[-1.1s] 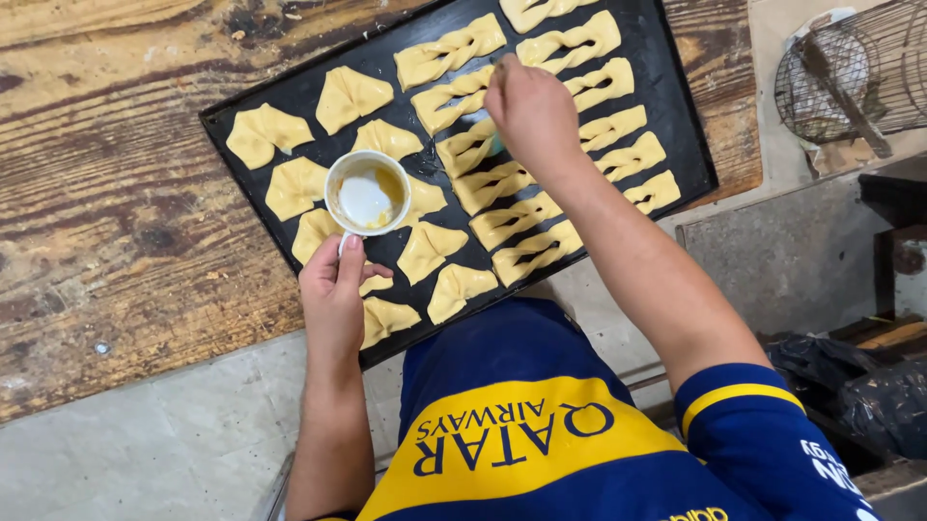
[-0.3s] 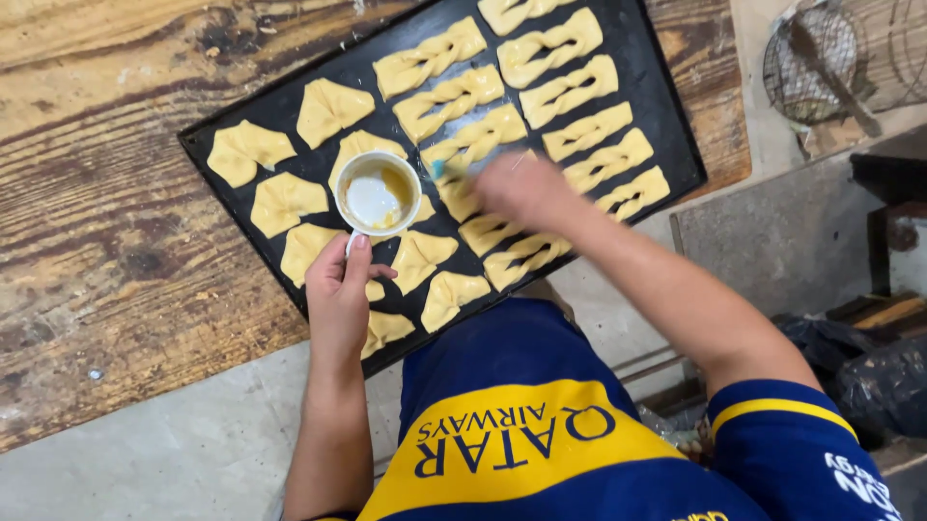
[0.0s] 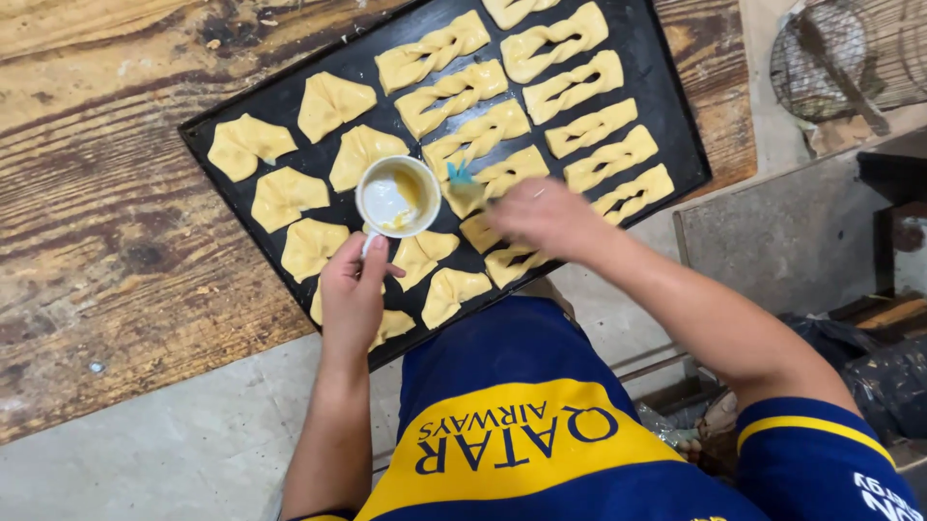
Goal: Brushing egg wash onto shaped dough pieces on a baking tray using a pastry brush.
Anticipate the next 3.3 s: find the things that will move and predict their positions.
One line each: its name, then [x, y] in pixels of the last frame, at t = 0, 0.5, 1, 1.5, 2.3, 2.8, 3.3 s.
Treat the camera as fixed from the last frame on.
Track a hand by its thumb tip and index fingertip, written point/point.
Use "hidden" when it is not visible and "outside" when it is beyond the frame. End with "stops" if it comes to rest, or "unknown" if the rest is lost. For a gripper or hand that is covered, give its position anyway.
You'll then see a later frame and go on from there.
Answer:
white mug of egg wash: [398, 198] [448, 216] [434, 216] [422, 211] [428, 214] [449, 226] [498, 258]
pastry brush with teal bristles: [475, 192] [476, 225] [529, 178] [505, 207] [543, 210] [557, 205] [521, 261]
left hand: [378, 237]/[390, 263] [455, 253]/[439, 280] [426, 245]/[431, 270] [406, 245]/[416, 265] [412, 246]/[419, 270] [431, 256]/[439, 277] [488, 287]/[494, 302]
right hand: [498, 230]/[485, 225] [474, 253]/[468, 234] [577, 171]/[558, 191] [517, 243]/[513, 235] [561, 248]/[553, 244] [568, 217]/[564, 211] [522, 282]/[512, 265]

